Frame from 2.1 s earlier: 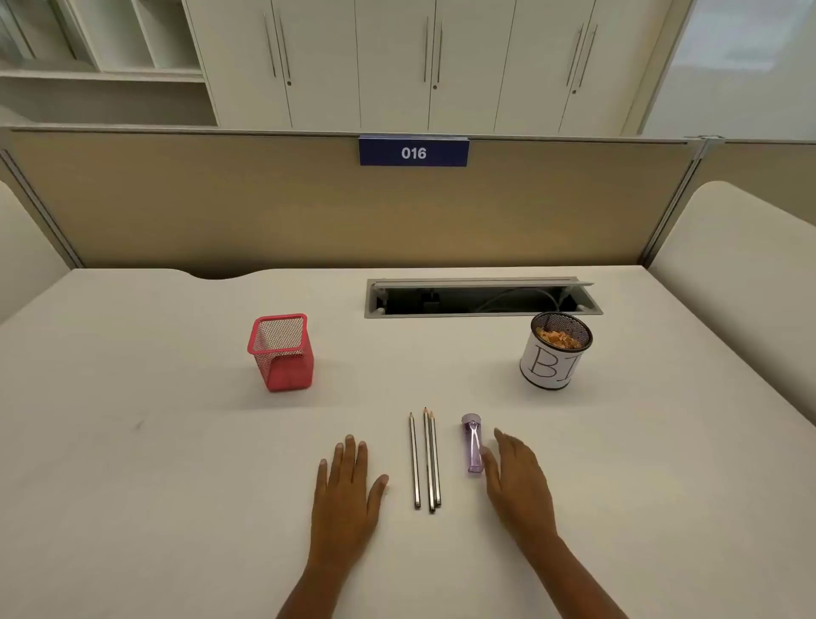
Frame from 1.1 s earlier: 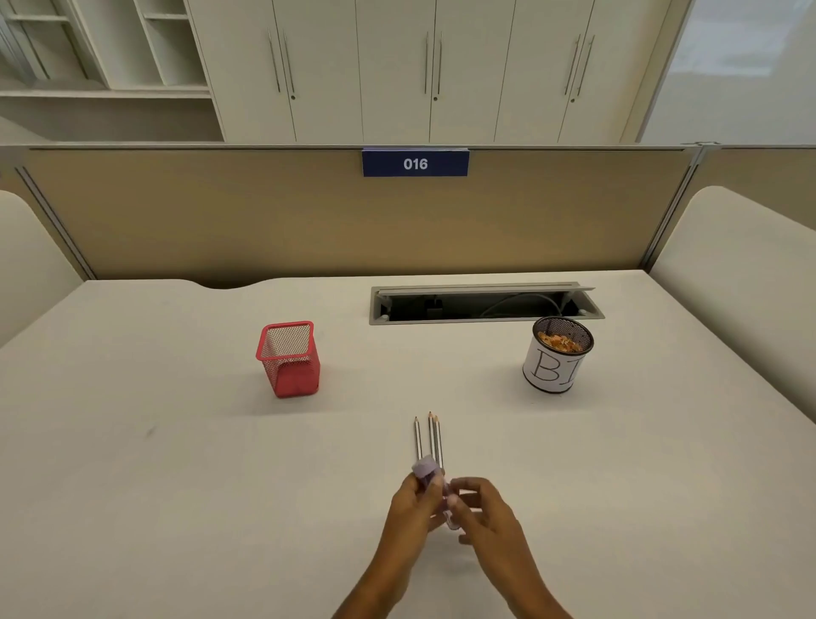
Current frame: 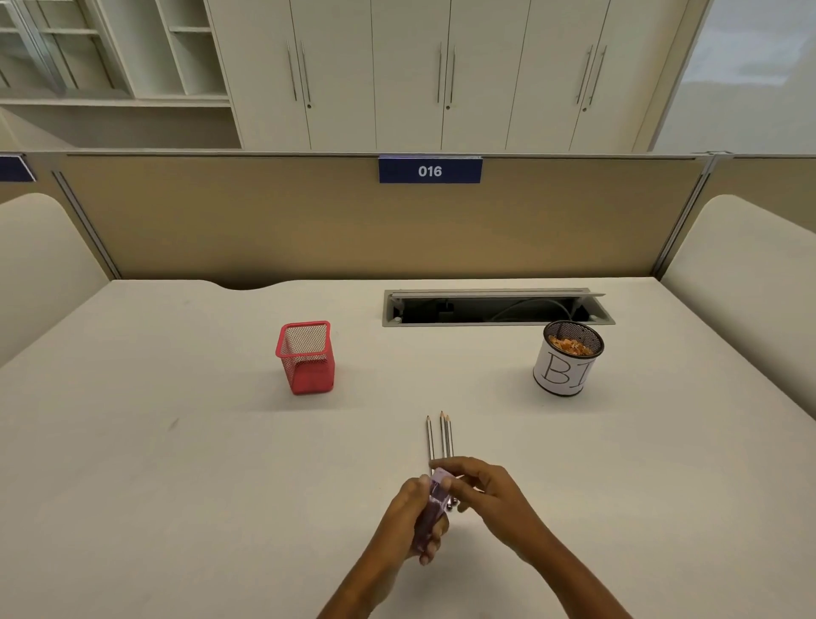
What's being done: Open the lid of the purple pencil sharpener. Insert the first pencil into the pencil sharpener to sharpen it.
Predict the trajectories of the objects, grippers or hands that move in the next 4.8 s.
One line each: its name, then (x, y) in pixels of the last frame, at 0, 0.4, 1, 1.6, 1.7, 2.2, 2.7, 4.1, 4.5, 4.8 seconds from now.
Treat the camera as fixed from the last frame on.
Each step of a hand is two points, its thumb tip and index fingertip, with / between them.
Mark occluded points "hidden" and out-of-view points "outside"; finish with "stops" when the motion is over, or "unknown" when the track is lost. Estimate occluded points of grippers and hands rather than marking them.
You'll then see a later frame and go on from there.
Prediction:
purple pencil sharpener: (432, 505) (436, 505) (448, 509) (407, 495) (409, 494) (388, 486) (404, 503) (405, 483) (405, 472) (406, 474)
silver striped pencil: (451, 451) (451, 451) (451, 451) (463, 466) (475, 470) (477, 492) (473, 492) (467, 522) (467, 519) (470, 512)
left hand: (428, 474)/(452, 511) (435, 481)/(452, 498) (451, 484)/(464, 514) (418, 503)/(418, 492) (421, 507)/(418, 491) (401, 498)/(402, 479) (420, 508)/(420, 492) (394, 452)/(397, 457) (386, 430)/(395, 447) (383, 434)/(394, 448)
right hand: (439, 474)/(427, 465) (446, 473)/(436, 467) (451, 463)/(442, 483) (474, 481)/(473, 461) (480, 531)/(482, 495) (474, 483)/(465, 478) (494, 518)/(472, 495) (457, 507)/(456, 523) (453, 502)/(448, 521) (440, 496)/(447, 499)

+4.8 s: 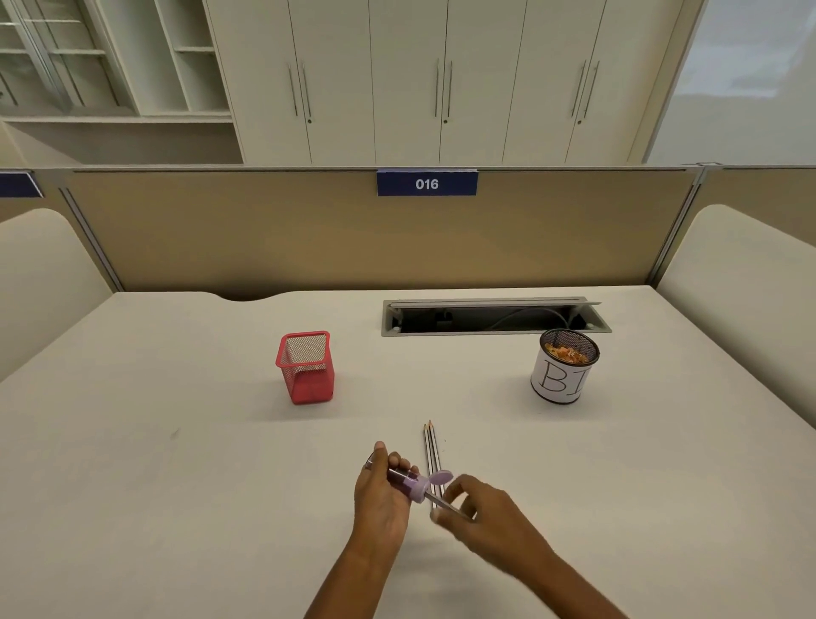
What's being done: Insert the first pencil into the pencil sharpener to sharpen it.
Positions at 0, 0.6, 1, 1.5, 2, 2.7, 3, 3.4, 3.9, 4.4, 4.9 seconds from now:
purple pencil sharpener: (404, 481) (406, 476) (403, 477) (403, 482) (409, 470) (410, 473) (414, 471) (404, 471) (414, 471) (409, 470) (415, 466)
left hand: (382, 441)/(392, 456) (386, 436)/(394, 454) (379, 439)/(391, 453) (380, 445)/(391, 459) (389, 429)/(397, 448) (388, 434)/(396, 448) (393, 429)/(401, 449) (377, 436)/(392, 451) (394, 427)/(400, 447) (388, 432)/(400, 446) (394, 424)/(398, 439)
right hand: (438, 503)/(445, 506) (449, 502)/(441, 523) (462, 531)/(443, 527) (428, 506)/(433, 497) (449, 495)/(446, 515) (449, 489)/(440, 507) (452, 506)/(447, 515) (441, 584)/(439, 524) (451, 504)/(450, 518) (444, 560)/(438, 525) (432, 479)/(438, 498)

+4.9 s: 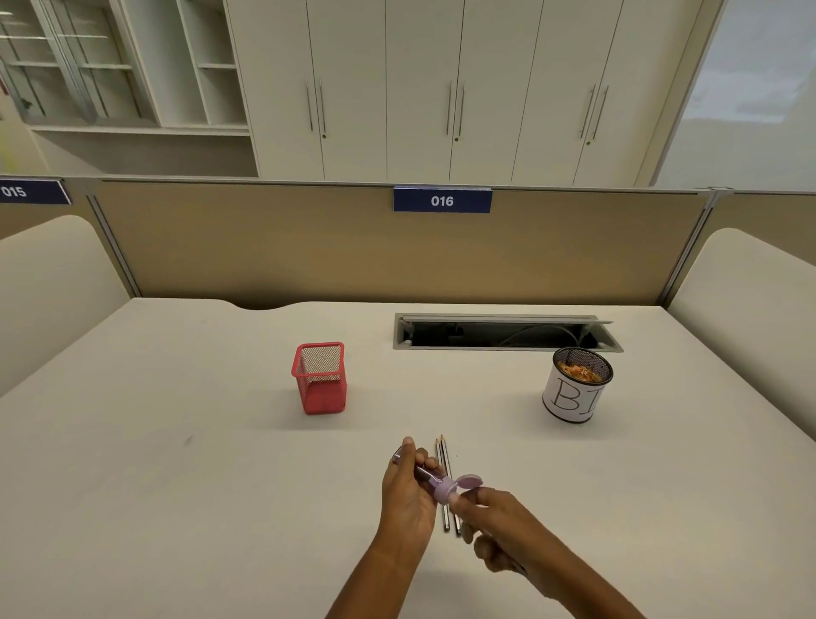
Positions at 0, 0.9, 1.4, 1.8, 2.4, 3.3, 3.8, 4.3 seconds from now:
purple pencil sharpener: (430, 480) (425, 473) (402, 484) (405, 482) (413, 480) (412, 480) (422, 484) (425, 466)
silver striped pencil: (486, 534) (499, 533) (507, 533) (498, 515) (494, 514) (492, 512) (490, 505) (490, 522)
left hand: (409, 437)/(414, 452) (405, 430)/(416, 459) (379, 451)/(388, 465) (378, 458)/(390, 465) (384, 457)/(399, 462) (384, 455)/(400, 462) (387, 449)/(404, 462) (403, 423)/(417, 447)

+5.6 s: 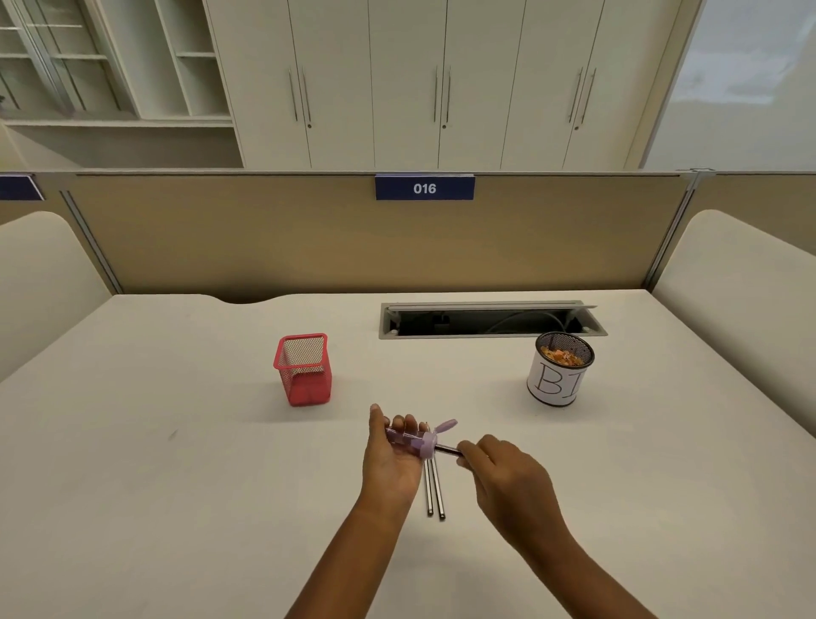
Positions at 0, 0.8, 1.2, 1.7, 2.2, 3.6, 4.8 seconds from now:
purple pencil sharpener: (411, 440) (412, 455) (413, 456) (413, 456) (424, 456) (416, 462) (426, 475)
silver striped pencil: (476, 458) (474, 485) (470, 492) (475, 480) (477, 512) (477, 494) (479, 523)
left hand: (379, 404)/(400, 427) (383, 414)/(401, 425) (389, 411)/(409, 415) (385, 417)/(399, 432) (400, 412)/(416, 437) (389, 425)/(406, 444) (404, 429)/(420, 455)
right hand: (465, 462)/(467, 477) (459, 490)/(454, 482) (458, 482)/(448, 505) (458, 521)/(462, 500) (449, 488)/(457, 499) (459, 541)/(459, 528) (451, 500)/(457, 531)

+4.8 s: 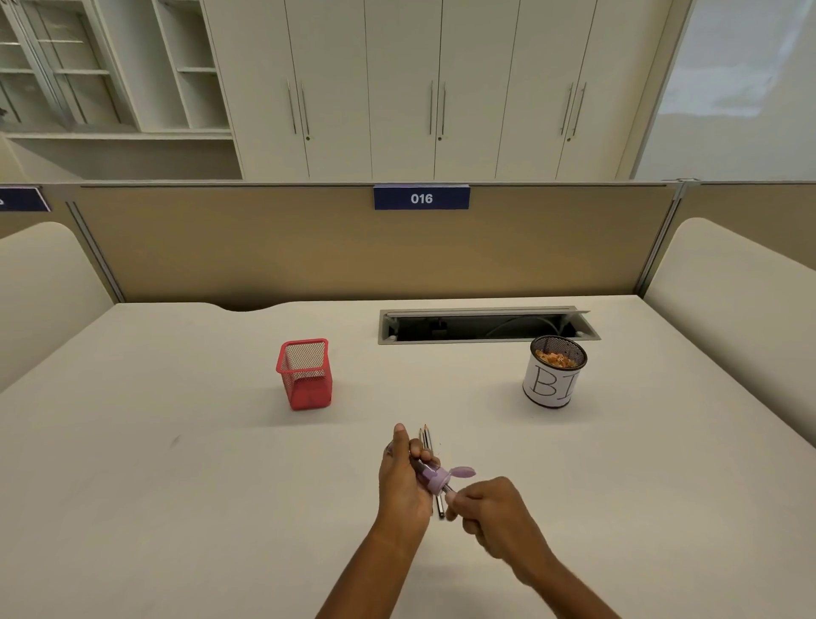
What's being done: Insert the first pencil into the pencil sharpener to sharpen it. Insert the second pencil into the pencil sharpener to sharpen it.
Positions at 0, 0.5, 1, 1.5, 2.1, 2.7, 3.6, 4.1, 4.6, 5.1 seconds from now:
purple pencil sharpener: (426, 472) (429, 474) (421, 459) (403, 448) (376, 457) (381, 470) (380, 478) (384, 480) (382, 480) (388, 473)
silver striped pencil: hidden hidden (465, 482) hidden (461, 399) (476, 437) (468, 448) stops
silver striped pencil: (431, 459) (431, 459) (431, 459) (431, 459) (431, 459) (431, 459) (431, 459) (431, 459) (439, 457) (452, 454)
silver striped pencil: (439, 499) (439, 499) (439, 499) (439, 499) (439, 499) (439, 499) (439, 499) (439, 499) (415, 455) (424, 449)
left hand: (404, 428)/(420, 453) (406, 427)/(420, 456) (392, 418)/(406, 439) (373, 412)/(391, 434) (352, 445)/(358, 446) (362, 466)/(371, 460) (358, 476)/(367, 471) (363, 477)/(373, 472) (360, 477)/(372, 471) (368, 468)/(373, 465)
right hand: (450, 496)/(456, 525) (441, 506)/(453, 518) (456, 497)/(449, 487) (452, 480)/(454, 491) (471, 465)/(455, 460) (478, 472)/(468, 474) (477, 457)/(475, 452) (435, 476)/(441, 463) (455, 483)/(450, 479) (473, 502)/(466, 478)

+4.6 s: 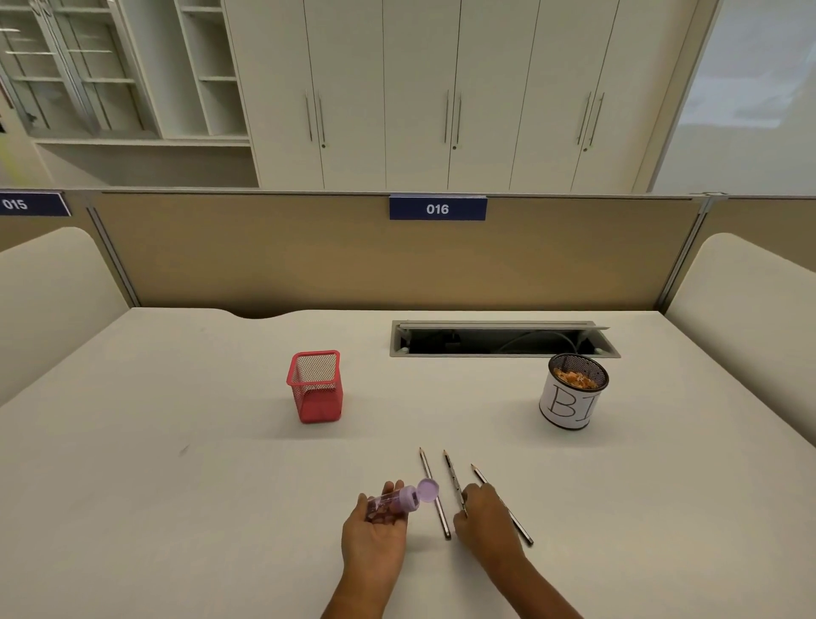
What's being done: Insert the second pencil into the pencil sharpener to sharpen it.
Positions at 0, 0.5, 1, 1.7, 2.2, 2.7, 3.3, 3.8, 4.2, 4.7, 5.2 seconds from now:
purple pencil sharpener: (393, 503) (399, 495) (412, 494) (425, 454) (408, 465) (412, 484) (426, 467) (415, 463) (421, 470) (415, 461) (423, 471)
silver striped pencil: (462, 499) (487, 521) (487, 509) (496, 508) (483, 491) (480, 528) (493, 533) (482, 500) (488, 525) (481, 500) (489, 519)
silver striped pencil: (435, 494) (464, 479) stops
left hand: (370, 498)/(383, 493) (378, 489)/(384, 487) (401, 466)/(400, 475) (408, 431)/(417, 429) (371, 438)/(396, 445) (379, 449)/(401, 461) (400, 430)/(422, 444) (383, 431)/(402, 442) (390, 433)/(414, 446) (381, 427)/(402, 437) (388, 435)/(412, 446)
right hand: (469, 508)/(464, 503) (488, 533)/(481, 506) (496, 556)/(489, 524) (489, 504)/(486, 519) (488, 479)/(482, 488) (464, 518)/(472, 531) (471, 520)/(478, 534) (470, 487)/(469, 520) (468, 505)/(464, 525) (484, 504)/(470, 509) (457, 517)/(469, 513)

